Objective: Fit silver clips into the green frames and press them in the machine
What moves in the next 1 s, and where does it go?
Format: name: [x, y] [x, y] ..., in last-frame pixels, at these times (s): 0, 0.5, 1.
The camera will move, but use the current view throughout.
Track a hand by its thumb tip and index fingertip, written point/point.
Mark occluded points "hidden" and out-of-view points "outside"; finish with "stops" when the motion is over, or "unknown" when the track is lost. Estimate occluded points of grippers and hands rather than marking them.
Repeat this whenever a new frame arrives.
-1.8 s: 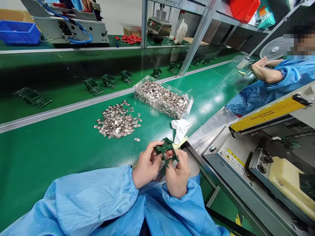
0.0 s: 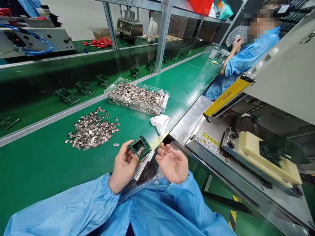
right hand: [171, 150]/[167, 151] [162, 132]/[160, 133] [162, 136]/[169, 127]

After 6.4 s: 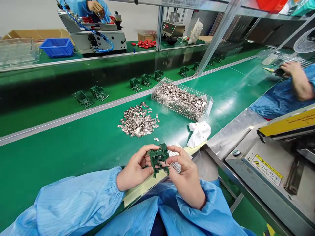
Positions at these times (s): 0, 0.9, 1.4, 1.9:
green plastic frame: [159, 159] [160, 164] [180, 151] [188, 150]
left hand: [161, 168]/[160, 150] [158, 163]/[159, 155] [179, 155]/[180, 144] [185, 153]/[187, 143]
right hand: [165, 163]/[164, 166] [162, 163]/[166, 167] [198, 170]/[190, 172] [184, 167]/[180, 176]

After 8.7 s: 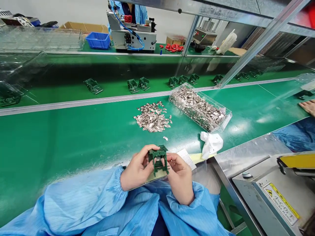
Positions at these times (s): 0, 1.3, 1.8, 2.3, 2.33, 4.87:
green plastic frame: hidden hidden outside outside outside [83, 84]
green plastic frame: [158, 159] [190, 154] [193, 158] [194, 163] [194, 163] hidden
left hand: [158, 160]/[159, 151] [190, 158]/[189, 147] [189, 161]/[190, 149] [189, 165]/[193, 156] [190, 165]/[193, 156] [84, 82]/[73, 76]
right hand: [162, 161]/[163, 161] [183, 171]/[179, 180] [200, 169]/[197, 169] [194, 163]/[198, 164] [196, 165]/[200, 163] unknown

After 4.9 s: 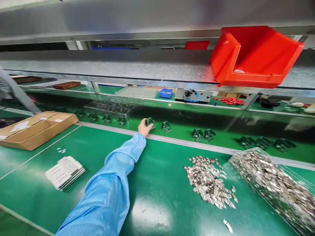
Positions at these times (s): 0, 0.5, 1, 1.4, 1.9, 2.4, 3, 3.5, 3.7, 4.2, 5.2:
green plastic frame: hidden [121, 120] [137, 145] [150, 179] [172, 188] outside outside outside outside outside outside
left hand: [154, 125]/[149, 120] [128, 120]/[117, 118] [137, 146]/[133, 139] [147, 192]/[144, 158] [173, 202]/[171, 179] outside outside outside outside outside outside

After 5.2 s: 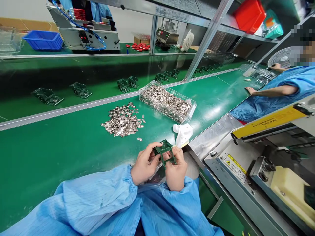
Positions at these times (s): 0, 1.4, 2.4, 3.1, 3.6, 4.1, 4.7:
green plastic frame: [307, 196] outside [211, 169] [60, 96] [71, 94] stops
green plastic frame: [165, 152] outside outside hidden hidden hidden hidden
left hand: [160, 156]/[162, 146] outside [216, 183]/[224, 167] [64, 98]/[49, 88] outside unknown
right hand: [166, 152]/[165, 156] outside unknown

